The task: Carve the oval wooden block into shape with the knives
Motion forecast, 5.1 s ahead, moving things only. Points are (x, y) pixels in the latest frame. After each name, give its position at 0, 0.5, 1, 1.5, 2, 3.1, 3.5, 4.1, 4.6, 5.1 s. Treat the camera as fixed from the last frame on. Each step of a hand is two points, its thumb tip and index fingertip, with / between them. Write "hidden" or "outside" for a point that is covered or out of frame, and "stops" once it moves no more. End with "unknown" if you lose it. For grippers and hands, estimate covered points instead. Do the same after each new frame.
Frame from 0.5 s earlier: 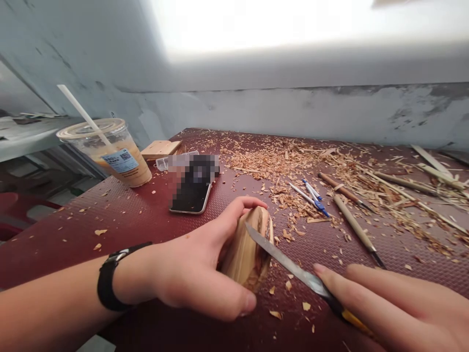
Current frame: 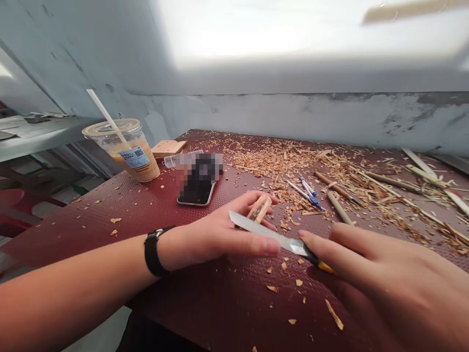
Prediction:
oval wooden block: (259, 208) (257, 208) (240, 189) (231, 173) (238, 187) (245, 192) (246, 198) (236, 194) (241, 188) (238, 187)
utility knife with black and yellow handle: hidden hidden (277, 217) (265, 196) (264, 204) (261, 207) (266, 213) (262, 193) (263, 200) (263, 195)
left hand: (286, 251)/(280, 204) (288, 255)/(280, 198) (277, 225)/(260, 187) (259, 206)/(247, 162) (270, 222)/(252, 189) (274, 229)/(250, 210) (277, 229)/(250, 210) (272, 207)/(244, 201) (271, 211)/(243, 195) (272, 211)/(242, 198)

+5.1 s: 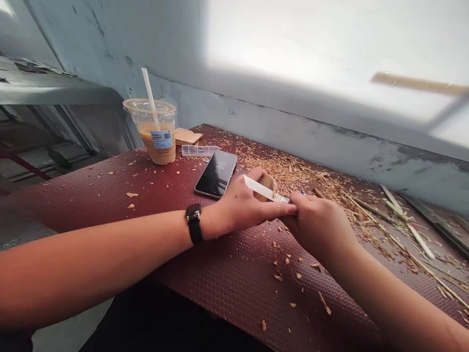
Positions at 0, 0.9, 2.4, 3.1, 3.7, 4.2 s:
oval wooden block: (267, 186) (276, 193) (266, 194) (274, 204) (283, 191) (282, 194)
utility knife with black and yellow handle: (278, 198) (279, 199) (280, 197) (293, 191) (281, 200) (279, 208)
left hand: (295, 210)/(268, 196) (304, 211)/(279, 204) (304, 210)/(278, 198) (294, 240)/(289, 218) (303, 227)/(306, 191) (304, 226)/(302, 203)
right hand: (285, 207)/(295, 215) (284, 209)/(299, 215) (288, 206)/(299, 215) (274, 206)/(301, 215) (287, 211)/(292, 209) (292, 216)/(298, 220)

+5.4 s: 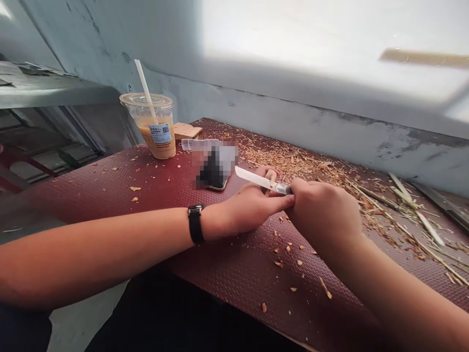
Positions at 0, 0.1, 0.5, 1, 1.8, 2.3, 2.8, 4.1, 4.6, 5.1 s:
oval wooden block: (270, 190) (275, 187) (277, 178) (276, 181) (274, 180) (272, 179) (264, 176) (273, 184) (264, 176) (272, 182)
utility knife with black and yellow handle: (276, 186) (295, 172) (278, 189) (280, 192) (281, 194) (282, 196) (281, 181) (277, 198) (278, 185) (276, 194)
left hand: (304, 198)/(285, 190) (304, 194)/(286, 187) (303, 202)/(291, 180) (304, 197)/(292, 184) (303, 206)/(279, 193) (300, 205)/(279, 183) (300, 190)/(269, 180) (296, 212)/(280, 193) (297, 198)/(269, 185) (298, 204)/(280, 192)
right hand: (299, 191)/(302, 199) (295, 185)/(307, 194) (286, 198)/(291, 196) (298, 194)/(300, 198) (292, 202)/(297, 204) (299, 196)/(304, 204) (291, 188)/(302, 198) (294, 202)/(298, 207) (297, 194)/(301, 199) (296, 197)/(298, 201)

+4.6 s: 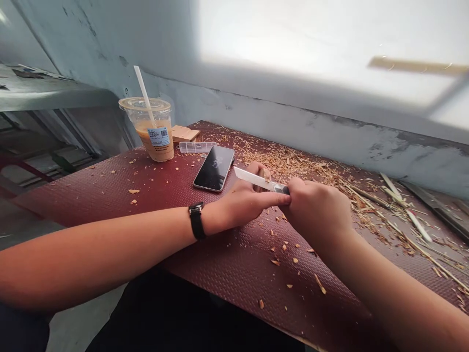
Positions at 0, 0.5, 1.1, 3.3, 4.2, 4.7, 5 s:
oval wooden block: (260, 178) (267, 184) (267, 196) (264, 184) (265, 186) (264, 188) (264, 181)
utility knife with black and yellow handle: (273, 187) (272, 195) (283, 191) hidden (276, 196) (273, 199) (274, 193)
left hand: (292, 199)/(265, 186) (292, 204)/(275, 193) (287, 208)/(278, 182) (274, 231)/(265, 158) (285, 215)/(271, 177) (287, 209)/(275, 191) (291, 202)/(269, 189)
right hand: (291, 194)/(295, 200) (291, 198)/(293, 201) (277, 200)/(295, 202) unknown

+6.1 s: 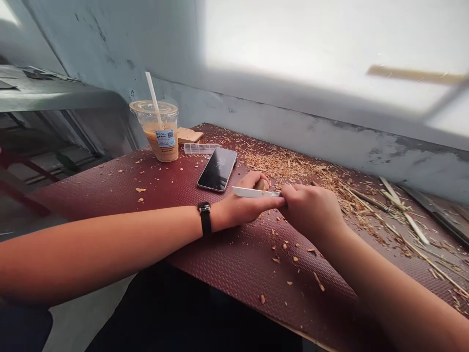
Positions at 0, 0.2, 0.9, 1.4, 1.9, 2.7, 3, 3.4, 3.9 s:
oval wooden block: (262, 185) (259, 183) (257, 193) (260, 186) (267, 186) (262, 193) (266, 188) (267, 187) (267, 183)
left hand: (288, 199)/(267, 193) (286, 199)/(265, 191) (286, 199)/(269, 193) (282, 202)/(266, 193) (286, 209)/(282, 189) (287, 211)/(290, 199) (291, 208)/(286, 199) (290, 205)/(285, 204) (289, 201)/(279, 199)
right hand: (285, 198)/(289, 203) (283, 197)/(288, 202) (278, 197)/(288, 202) (273, 199)/(281, 202) (273, 201)/(280, 200) (270, 200)/(271, 189) (272, 200)/(276, 198) (276, 200)/(280, 199) (275, 198)/(280, 201)

